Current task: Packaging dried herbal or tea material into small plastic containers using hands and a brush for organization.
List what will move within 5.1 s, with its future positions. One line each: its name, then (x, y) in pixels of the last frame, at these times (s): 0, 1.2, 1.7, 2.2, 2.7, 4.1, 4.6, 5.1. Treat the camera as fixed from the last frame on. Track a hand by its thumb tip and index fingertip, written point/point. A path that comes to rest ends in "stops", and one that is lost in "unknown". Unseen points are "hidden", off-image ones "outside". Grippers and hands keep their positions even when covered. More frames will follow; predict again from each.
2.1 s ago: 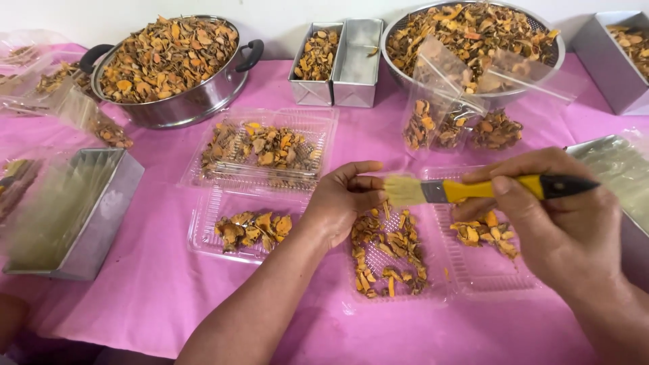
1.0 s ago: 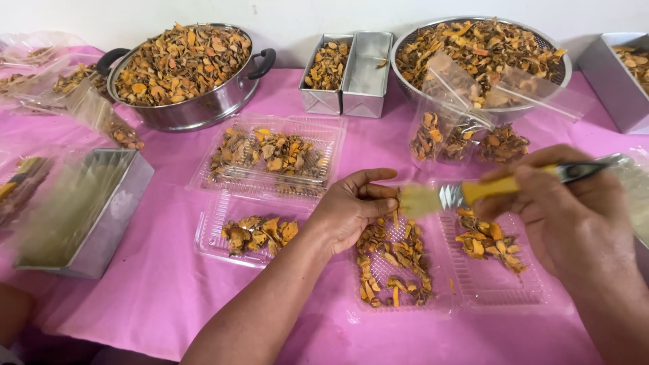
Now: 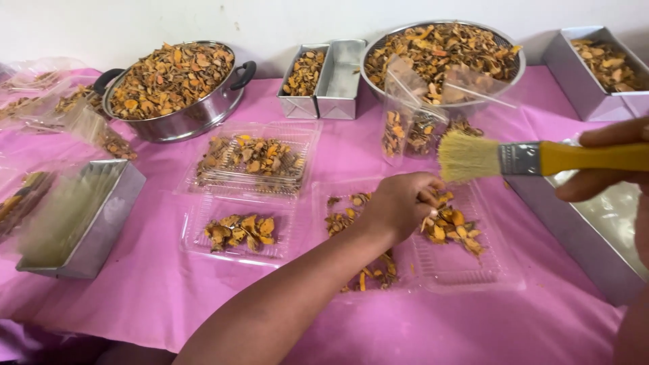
yellow-handled brush: (578, 158) (532, 168) (514, 174) (410, 203) (418, 210) (410, 212) (420, 208) (439, 188)
dried orange herb slice: hidden hidden hidden (358, 233) (358, 221) (359, 211) (366, 217) (370, 218)
left hand: (428, 207)/(443, 189) (374, 249)/(384, 247) (356, 234)/(375, 224) (361, 229)/(368, 196) (361, 214)/(353, 180) (362, 211)/(350, 177) (362, 210)/(346, 170) (364, 220)/(346, 158)
right hand: outside/(631, 121) (575, 146)/(562, 144) (535, 151)/(518, 152) (418, 195)/(411, 210) (425, 195)/(424, 195) (419, 199)/(415, 200) (427, 189)/(423, 196) (450, 169)/(440, 178)

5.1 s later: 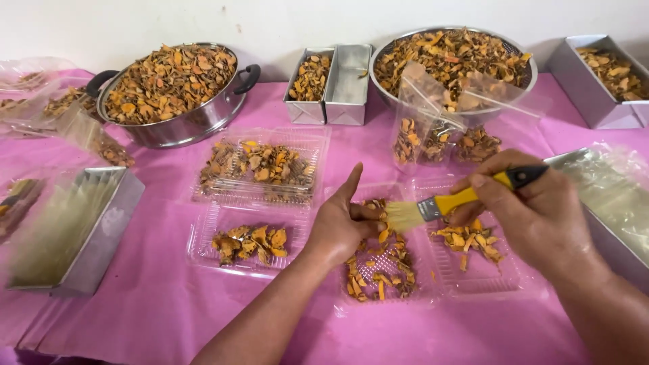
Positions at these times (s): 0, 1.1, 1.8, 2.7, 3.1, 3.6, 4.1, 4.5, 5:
yellow-handled brush: (462, 198) (475, 172) (454, 196) (603, 149) (594, 149) (436, 203) (420, 208) (419, 205) (399, 212)
dried orange herb slice: (383, 227) (376, 221) (378, 212) (467, 201) hidden hidden hidden hidden hidden
small heap of dried herb pieces: (380, 264) (380, 264) (380, 264) (380, 264) (380, 264) (380, 264) (380, 264) (380, 264) (372, 253)
left hand: (378, 229)/(357, 164) (372, 207)/(346, 153) (376, 216)/(346, 174) (461, 202)/(472, 186) (456, 207)/(488, 196) (362, 219)/(371, 212) (368, 222)/(372, 221) (396, 322)/(406, 301) (378, 319)/(392, 298)
right hand: (474, 179)/(463, 187) (487, 159)/(482, 166) (466, 182)/(455, 189) outside outside/(635, 123) (438, 202)/(435, 195) (413, 211)/(413, 203) (420, 210)/(415, 201) (404, 224)/(392, 208)

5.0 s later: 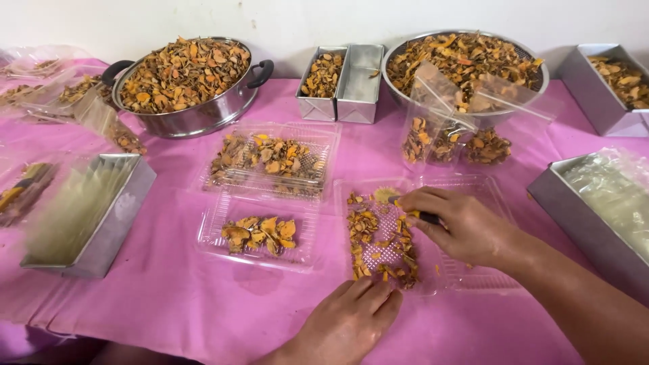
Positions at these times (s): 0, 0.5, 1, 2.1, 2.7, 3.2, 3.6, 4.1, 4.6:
yellow-handled brush: (408, 208) (394, 219) (403, 193) (445, 205) (398, 191) (491, 171) (488, 186) (493, 186) (467, 196)
small heap of dried herb pieces: (381, 243) (383, 253) (396, 253) stops
left hand: (383, 312)/(398, 292) (380, 304)/(400, 295) (384, 303)/(400, 293) (384, 299)/(405, 287) (387, 300)/(408, 287) (377, 289)/(409, 278) (374, 253)/(389, 249) (383, 221)/(402, 201) (398, 212)/(395, 191)
right hand: (412, 219)/(401, 204) (398, 223)/(385, 215) (403, 202)/(392, 191) (445, 210)/(434, 204) (401, 200)/(392, 192) (502, 183)/(487, 163) (499, 202)/(483, 175) (502, 197)/(485, 176) (478, 186)/(472, 188)

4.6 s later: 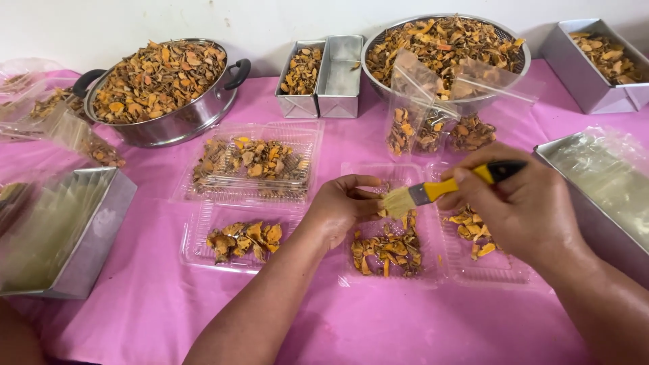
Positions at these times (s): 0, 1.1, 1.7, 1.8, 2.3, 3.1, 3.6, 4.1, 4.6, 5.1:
yellow-handled brush: (448, 187) (452, 192) (445, 191) (446, 184) (459, 178) (447, 185) (608, 110) (647, 110) (577, 123) (544, 140)
dried orange herb slice: (382, 211) (383, 204) (380, 202) (384, 210) (385, 210) (375, 192) (415, 215) (489, 194) hidden hidden
left hand: (383, 206)/(380, 185) (380, 200)/(378, 190) (385, 209)/(381, 190) (384, 208)/(382, 188) (384, 212)/(382, 186) (374, 198)/(370, 178) (412, 216)/(412, 196) (483, 201)/(488, 193) (396, 263)/(391, 265) (365, 238)/(400, 230)
right hand: (459, 175)/(453, 178) (460, 178)/(455, 181) (457, 176)/(454, 179) (458, 171)/(452, 176) (466, 165)/(462, 168) (459, 166)/(455, 174) (640, 85)/(648, 93) outside (619, 94)/(615, 101) (567, 110)/(567, 123)

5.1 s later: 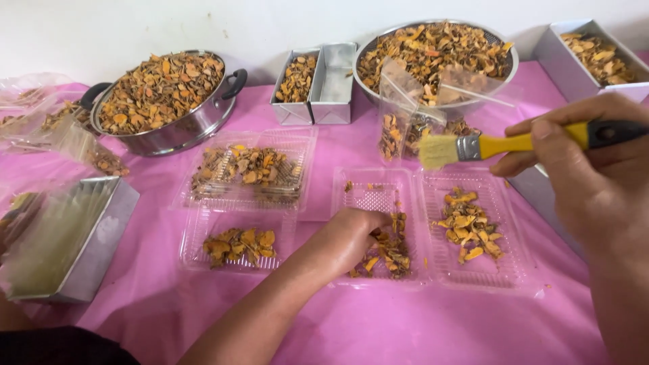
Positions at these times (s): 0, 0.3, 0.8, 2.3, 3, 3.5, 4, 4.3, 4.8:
yellow-handled brush: (517, 144) (460, 175) (438, 185) (453, 192) (454, 168) (460, 171) (573, 121) (589, 118) (543, 129)
dried orange herb slice: hidden (378, 219) (378, 217) (375, 202) (379, 206) (372, 203) (397, 201) (460, 197) hidden
left hand: (356, 240)/(390, 232) (372, 228)/(380, 202) (369, 221)/(376, 187) (369, 208)/(366, 187) (373, 213)/(374, 188) (369, 210)/(370, 187) (396, 206)/(391, 184) (455, 208)/(462, 195) (396, 202)/(409, 190)
right hand: (537, 115)/(538, 127) (471, 160)/(462, 162) (443, 177)/(438, 178) (459, 170)/(454, 175) (469, 151)/(467, 158) (473, 146)/(467, 158) (607, 92)/(609, 101) (628, 92)/(620, 102) (554, 108)/(557, 119)

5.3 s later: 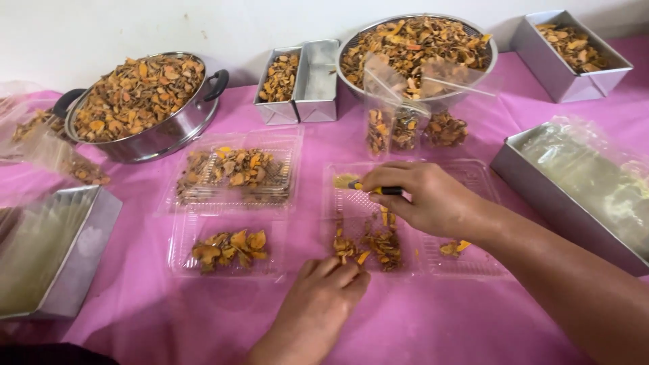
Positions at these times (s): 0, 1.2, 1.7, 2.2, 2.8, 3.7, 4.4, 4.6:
yellow-handled brush: (370, 187) (362, 183) (368, 168) (347, 187) (368, 169) (504, 127) (511, 149) (511, 145)
left hand: (355, 299)/(365, 277) (362, 296)/(382, 276) (362, 294)/(381, 276) (368, 294)/(383, 278) (366, 292)/(379, 279) (319, 227)/(328, 224) (335, 214)/(327, 199) (328, 216)/(339, 211)
right hand: (374, 196)/(361, 185) (373, 184)/(368, 181) (370, 173)/(366, 172) (353, 192)/(347, 192) (380, 177)/(362, 177) (531, 122)/(524, 94) (550, 142)/(535, 112) (559, 141)/(539, 110)

